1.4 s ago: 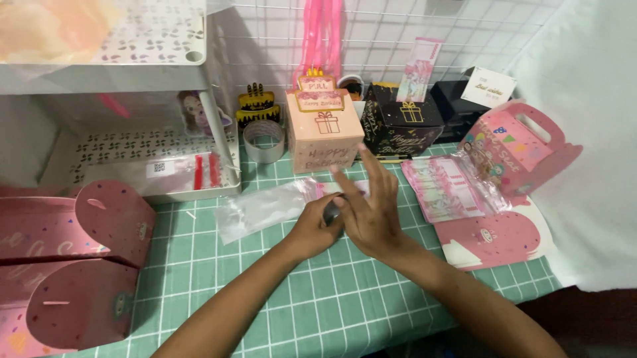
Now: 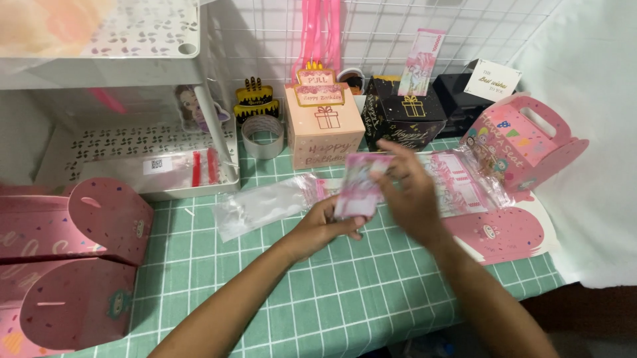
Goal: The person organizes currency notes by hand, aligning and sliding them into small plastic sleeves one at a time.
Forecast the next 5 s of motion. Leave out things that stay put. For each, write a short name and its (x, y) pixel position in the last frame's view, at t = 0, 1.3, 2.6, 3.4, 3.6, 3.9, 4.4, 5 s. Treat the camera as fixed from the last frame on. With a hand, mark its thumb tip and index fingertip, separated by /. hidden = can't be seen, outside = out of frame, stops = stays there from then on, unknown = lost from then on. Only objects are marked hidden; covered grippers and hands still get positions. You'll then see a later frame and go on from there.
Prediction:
stack of pink banknotes: (360, 186) (390, 229) stops
pink banknote: hidden hidden hidden (386, 222) (386, 221) (372, 209) (346, 207) (354, 210)
clear plastic sleeve: hidden hidden (292, 196) (299, 199) (299, 199) (301, 200) (303, 188) (306, 199)
left hand: (365, 224)/(369, 203) (312, 198)/(307, 182) (284, 187)/(284, 184) (293, 179)/(302, 169) (298, 176)/(306, 167) (305, 177)/(310, 170) (320, 195)/(318, 172) (323, 196)/(319, 176)
right hand: (371, 177)/(376, 143) (365, 190)/(367, 184) (378, 233)/(376, 208) (375, 217)/(376, 205) (379, 209)/(377, 204) (369, 189)/(355, 187) (331, 183)/(327, 185) (339, 194)/(339, 195)

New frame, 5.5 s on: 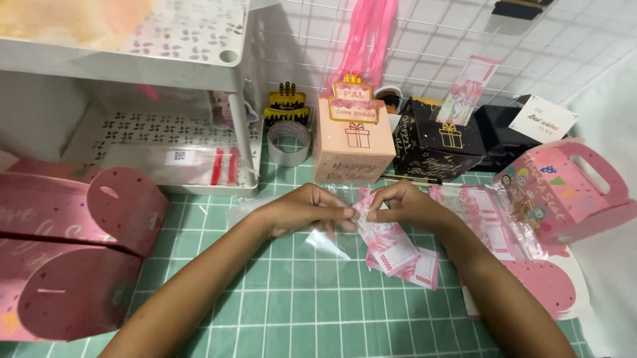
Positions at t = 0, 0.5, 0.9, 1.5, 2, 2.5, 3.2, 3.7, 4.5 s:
pink banknote: (384, 237) (419, 196) (395, 187) (397, 196) (392, 209) (389, 212) (381, 216) (381, 200) (369, 197)
clear plastic sleeve: (324, 242) (325, 232) (327, 227) (330, 225) (331, 227) (331, 227) (329, 235) (322, 233) (339, 216)
left hand: (353, 215)/(357, 218) (346, 201)/(355, 206) (348, 207)/(357, 207) (353, 210)/(360, 210) (351, 210)/(358, 209) (353, 212)/(359, 213) (351, 217)/(356, 220) (358, 204)/(361, 214) (363, 213)/(355, 216)
right hand: (367, 222)/(367, 222) (400, 190)/(383, 167) (379, 181)/(377, 185) (377, 194)/(374, 178) (369, 202)/(370, 193) (361, 204)/(359, 201) (356, 216)/(358, 198) (377, 196)/(378, 196) (386, 194)/(389, 183)

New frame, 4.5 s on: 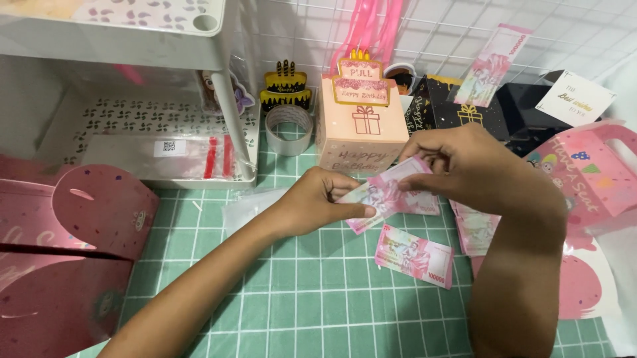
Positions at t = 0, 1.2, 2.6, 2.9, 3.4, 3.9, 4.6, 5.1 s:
pink banknote: (383, 194) (362, 187) (344, 215) (365, 197) (455, 194) (473, 207) stops
clear plastic sleeve: (348, 217) (358, 191) (346, 211) (365, 197) (455, 194) (473, 207) stops
left hand: (376, 214)/(367, 217) (371, 196)/(377, 187) (372, 199)/(358, 167) (371, 210)/(373, 187) (373, 233)/(373, 211) (378, 246)/(375, 242) (376, 236)/(367, 235) (304, 211)/(295, 190)
right hand: (402, 191)/(406, 178) (401, 176)/(398, 165) (366, 189)/(365, 143) (384, 172)/(384, 118) (494, 196)/(509, 147) (497, 217)/(523, 180) (421, 258)/(422, 227) (413, 250)/(410, 238)

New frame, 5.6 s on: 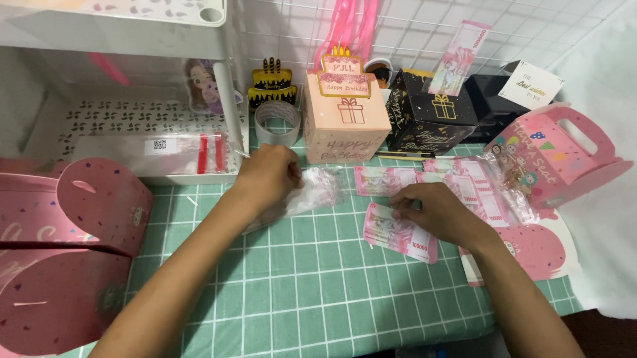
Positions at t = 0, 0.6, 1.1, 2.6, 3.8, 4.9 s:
pink banknote: (400, 231) (421, 187) (394, 164) (391, 167) (378, 182) (363, 168)
clear plastic sleeve: (297, 197) (290, 202) (297, 197) (307, 200) (305, 205) (305, 214)
left hand: (296, 186)/(296, 182) (322, 184)/(326, 190) (341, 181)/(344, 183) (338, 185)/(347, 177) (339, 184)/(348, 182) (342, 184)/(346, 172)
right hand: (399, 215)/(393, 210) (421, 171)/(417, 166) (389, 152)/(373, 137) (376, 160)/(366, 153) (358, 175)/(352, 170) (365, 157)/(363, 153)

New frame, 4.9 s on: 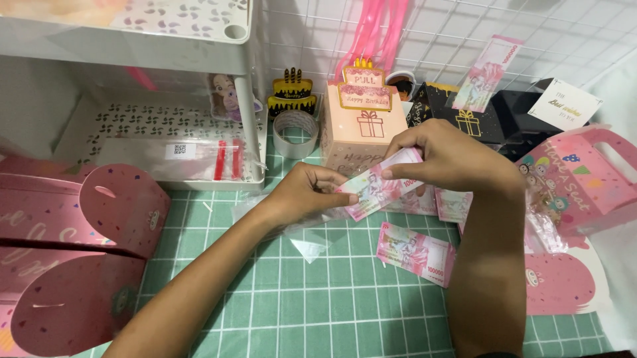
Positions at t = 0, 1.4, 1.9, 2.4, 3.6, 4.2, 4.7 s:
pink banknote: (381, 185) (368, 192) (355, 197) (341, 197) (324, 201) (333, 194) (348, 177)
clear plastic sleeve: (318, 229) (324, 225) (333, 216) (337, 201) (325, 198) (333, 192) (349, 175)
left hand: (358, 200)/(363, 188) (360, 205)/(367, 201) (358, 201)/(365, 192) (355, 195)/(359, 182) (332, 157)/(340, 163) (334, 148)/(345, 148) (345, 130)/(356, 140)
right hand: (384, 174)/(382, 170) (382, 176)/(388, 178) (377, 180)/(380, 181) (379, 180)/(372, 171) (357, 191)/(349, 174) (344, 175)/(343, 154) (355, 160)/(353, 145)

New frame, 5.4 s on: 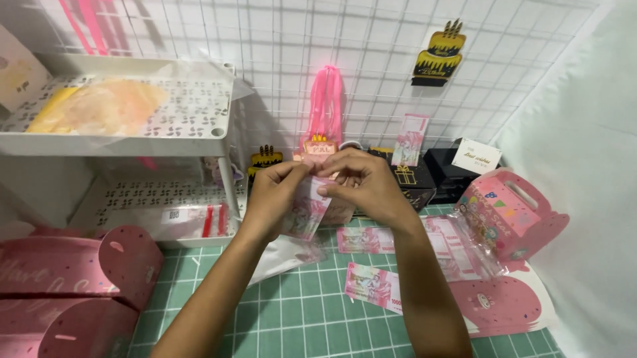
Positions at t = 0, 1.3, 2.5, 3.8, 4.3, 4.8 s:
pink banknote: (309, 208) (297, 225) (416, 240) (421, 237) stops
clear plastic sleeve: (309, 206) (297, 225) (416, 240) (421, 237) stops
pink banknote: hidden hidden hidden (374, 272) (342, 244) (330, 237)
left hand: (310, 165)/(322, 163) (309, 220)/(305, 176) (353, 271)/(354, 264) (321, 248)/(320, 247) (286, 259)/(284, 239) (286, 238)/(287, 239)
right hand: (319, 192)/(319, 175) (311, 203)/(324, 147) (440, 233)/(438, 221) (379, 263)/(376, 260) (346, 231)/(342, 235) (339, 231)/(335, 229)

